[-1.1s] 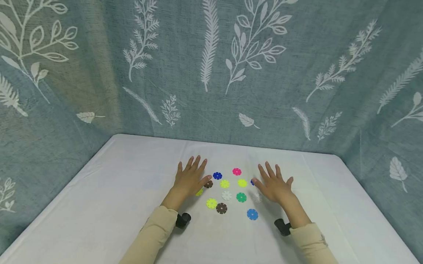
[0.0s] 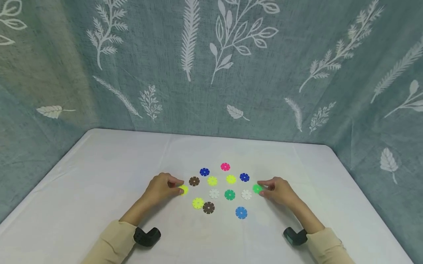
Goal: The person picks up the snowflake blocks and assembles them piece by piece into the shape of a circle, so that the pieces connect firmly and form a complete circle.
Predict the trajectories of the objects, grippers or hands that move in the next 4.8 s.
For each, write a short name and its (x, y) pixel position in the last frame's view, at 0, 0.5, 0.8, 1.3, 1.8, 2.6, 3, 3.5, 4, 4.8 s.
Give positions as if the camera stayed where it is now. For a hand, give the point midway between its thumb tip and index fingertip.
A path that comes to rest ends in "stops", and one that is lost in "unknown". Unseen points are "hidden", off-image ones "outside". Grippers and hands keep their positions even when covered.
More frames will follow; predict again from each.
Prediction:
yellow snowflake block: (184, 189) (182, 190) (196, 181) (209, 183) (212, 190) (209, 210) (205, 207) (206, 209) (209, 210) (208, 214)
light green snowflake block: (258, 188) (259, 189) (239, 186) (221, 184) (219, 192) (216, 206) (213, 201) (213, 202) stops
light blue snowflake block: (241, 213) (241, 213) (241, 213) (241, 213) (241, 213) (241, 213) (241, 213) (244, 211) (226, 200) (221, 200)
left hand: (176, 185) (173, 187) (186, 180) (198, 184) (201, 193) (206, 200) stops
right hand: (249, 186) (252, 187) (230, 181) (213, 180) (211, 188) (210, 196) (233, 204) (235, 208) (219, 199) (213, 199)

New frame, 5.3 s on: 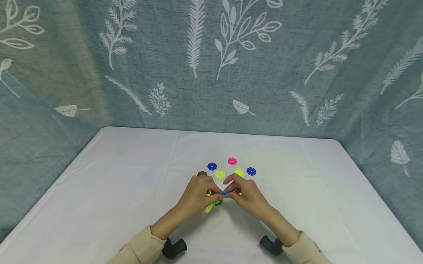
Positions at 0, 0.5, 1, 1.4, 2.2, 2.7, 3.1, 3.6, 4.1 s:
yellow snowflake block: (208, 209) (208, 208) (209, 206) (210, 207) (213, 215) (215, 221) (209, 224) (193, 219) (191, 219)
light green snowflake block: (213, 203) (214, 201) (214, 199) (215, 200) (215, 206) (215, 210) (208, 212) (191, 208) (189, 209)
light blue snowflake block: (224, 193) (223, 191) (223, 190) (224, 190) (225, 192) (221, 201) (214, 204) (195, 199) (194, 200)
white snowflake block: (253, 186) (253, 186) (255, 188) (241, 187) (230, 193) (226, 195) (220, 198) (200, 192) (198, 192)
left hand: (215, 194) (212, 193) (212, 191) (212, 191) (214, 194) (211, 190) (208, 194) (190, 191) (187, 191)
right hand: (216, 189) (245, 179) (246, 185) (233, 182) (222, 186) (218, 189) (211, 191) (208, 194) (209, 198)

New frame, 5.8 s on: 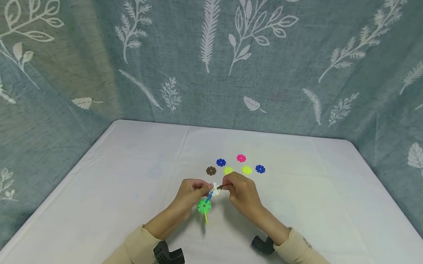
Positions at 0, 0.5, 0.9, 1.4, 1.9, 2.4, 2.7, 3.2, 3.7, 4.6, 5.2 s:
yellow snowflake block: (206, 217) (206, 215) (202, 219) (190, 215) (193, 215) (196, 217) (197, 219) (197, 222) (213, 232) (223, 232) (227, 230)
light green snowflake block: (204, 206) (203, 206) (199, 209) (187, 205) (189, 206) (194, 207) (196, 209) (198, 212) (207, 223) (214, 225) (218, 224)
light blue snowflake block: (210, 197) (207, 196) (201, 200) (190, 196) (193, 198) (198, 199) (200, 203) (204, 208) (207, 213) (212, 215) (216, 214)
white snowflake block: (214, 189) (211, 190) hidden hidden hidden hidden hidden hidden (208, 202) (210, 205) (212, 204)
brown snowflake block: (221, 187) (216, 185) (214, 182) (202, 181) (204, 183) (211, 185) (213, 185) (215, 188) (215, 195) stops
yellow snowflake block: (216, 192) (216, 192) (216, 192) (216, 192) (218, 190) (221, 184) (221, 185) stops
left hand: (205, 187) (203, 182) (203, 186) (192, 183) (194, 183) (200, 185) (203, 187) (205, 191) (209, 184) stops
right hand: (216, 183) (210, 183) (206, 179) (207, 184) (209, 187) (212, 178) (212, 179) (211, 182) (212, 181) (238, 179) (234, 180)

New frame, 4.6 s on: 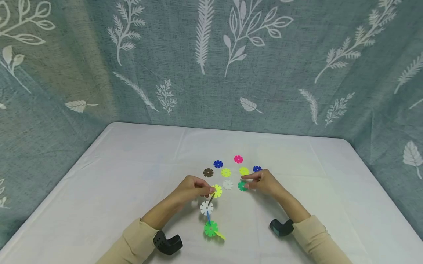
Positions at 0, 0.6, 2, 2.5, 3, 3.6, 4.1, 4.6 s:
yellow snowflake block: (220, 235) (224, 233) (221, 229) (221, 232) (218, 227) (217, 227) (217, 230) (227, 234)
brown snowflake block: (211, 199) (214, 198) (212, 195) hidden hidden (202, 198) (205, 201) (209, 205)
yellow snowflake block: (217, 191) (218, 190) (217, 187) (214, 193) (211, 193) (208, 192) (211, 194) (213, 197)
dark green snowflake block: (243, 186) (239, 184) (223, 185) (219, 185) (213, 183) (214, 182) (216, 184) (219, 188)
right hand: (235, 180) (231, 182) (216, 183) (212, 179) (220, 179) (220, 180) (216, 177) (215, 179)

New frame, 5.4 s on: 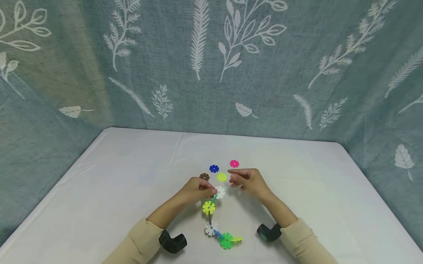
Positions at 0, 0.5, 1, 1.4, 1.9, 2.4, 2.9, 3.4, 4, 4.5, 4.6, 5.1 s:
yellow snowflake block: (237, 240) (238, 241) (238, 236) (239, 234) (248, 228) (236, 229) (222, 226) (223, 223) (226, 222) (235, 222) (236, 221) (242, 220)
light green snowflake block: (226, 241) (226, 241) (228, 238) (228, 236) (237, 233) (226, 233) (213, 230) (214, 227) (217, 226) (226, 226) (227, 226) (234, 228)
light blue snowflake block: (218, 235) (218, 235) (220, 232) (220, 230) (227, 229) (218, 227) (204, 225) (204, 222) (207, 223) (217, 224) (218, 224) (224, 228)
white snowflake block: (211, 229) (211, 230) (211, 229) (212, 225) (218, 225) (210, 223) (197, 220) (197, 220) (199, 221) (208, 222) (210, 222) (216, 228)
brown snowflake block: (210, 219) (210, 219) (210, 218) (210, 215) (215, 216) (208, 214) (195, 211) (194, 211) (197, 212) (204, 214) (205, 213) (210, 221)
yellow snowflake block: (209, 208) (209, 208) (208, 208) (207, 205) (212, 206) (205, 203) (195, 202) (193, 202) (195, 203) (200, 205) (201, 205) (204, 214)
dark green snowflake block: (214, 199) (215, 199) (213, 198) (212, 195) (215, 196) (210, 195) (198, 195) (197, 195) (198, 195) (202, 196) (203, 196) (203, 203)
white snowflake block: (219, 192) (220, 193) (218, 192) (217, 189) (219, 188) (214, 188) (209, 188) (205, 188) (206, 188) (207, 189) (208, 189) (205, 196)
dark blue snowflake block: (254, 174) (254, 174) (251, 175) (226, 184) (224, 184) (219, 185) (211, 182) (208, 181) (208, 181) (211, 181) (212, 181) (206, 186)
yellow snowflake block: (222, 177) (222, 177) (222, 177) (222, 177) (222, 177) (222, 177) (222, 177) (220, 178) (221, 179) (220, 177) (219, 177) (216, 183)
left hand: (208, 190) (209, 191) (206, 190) (206, 188) (206, 188) (204, 185) (201, 183) (198, 182) (199, 182) (202, 183) stops
right hand: (223, 173) (244, 171) (241, 173) (219, 182) (216, 183) (211, 182) (213, 174) (212, 175) (213, 175) (213, 174) (212, 174) (209, 178)

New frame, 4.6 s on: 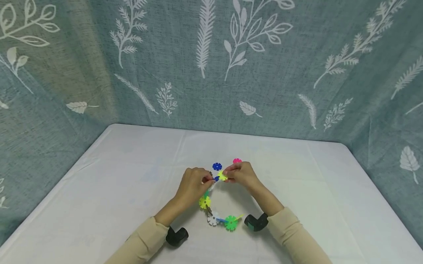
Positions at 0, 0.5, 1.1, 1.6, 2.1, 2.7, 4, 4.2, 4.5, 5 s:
yellow snowflake block: (239, 219) (245, 218) (241, 212) (234, 205) (235, 205) (240, 208) (247, 206) (246, 204) stops
light green snowflake block: (231, 223) (238, 225) (235, 222) (231, 216) (232, 216) (237, 218) (245, 216) (244, 214) stops
light blue snowflake block: (221, 221) (228, 225) (227, 225) (224, 220) (224, 221) (229, 222) (238, 221) stops
white snowflake block: (213, 219) (219, 225) (218, 228) (217, 226) (217, 226) (222, 226) (230, 227) stops
brown snowflake block: (209, 210) (213, 218) (210, 222) (208, 223) (208, 222) (213, 222) (222, 223) stops
yellow snowflake block: (205, 202) (207, 211) (203, 217) (199, 220) (200, 219) (205, 218) (212, 221) stops
dark green snowflake block: (207, 194) (207, 200) (201, 208) (195, 212) (196, 211) (202, 210) (208, 212) stops
white snowflake block: (212, 186) (209, 194) (200, 199) (192, 203) (193, 202) (199, 200) (206, 204) stops
dark blue snowflake block: (216, 178) (211, 184) (205, 191) (195, 194) (196, 194) (204, 192) (207, 196) stops
yellow snowflake block: (223, 175) (220, 180) (211, 184) (198, 187) (200, 186) (208, 184) (213, 191) stops
brown snowflake block: (208, 174) (208, 174) (208, 174) (206, 175) (209, 176) (215, 181) stops
left hand: (206, 180) (207, 183) (199, 182) (188, 185) (189, 184) (196, 183) (210, 183) stops
right hand: (216, 172) (213, 176) (207, 173) (200, 172) (202, 176) (209, 180) (210, 182) (217, 171) (235, 164) (236, 173)

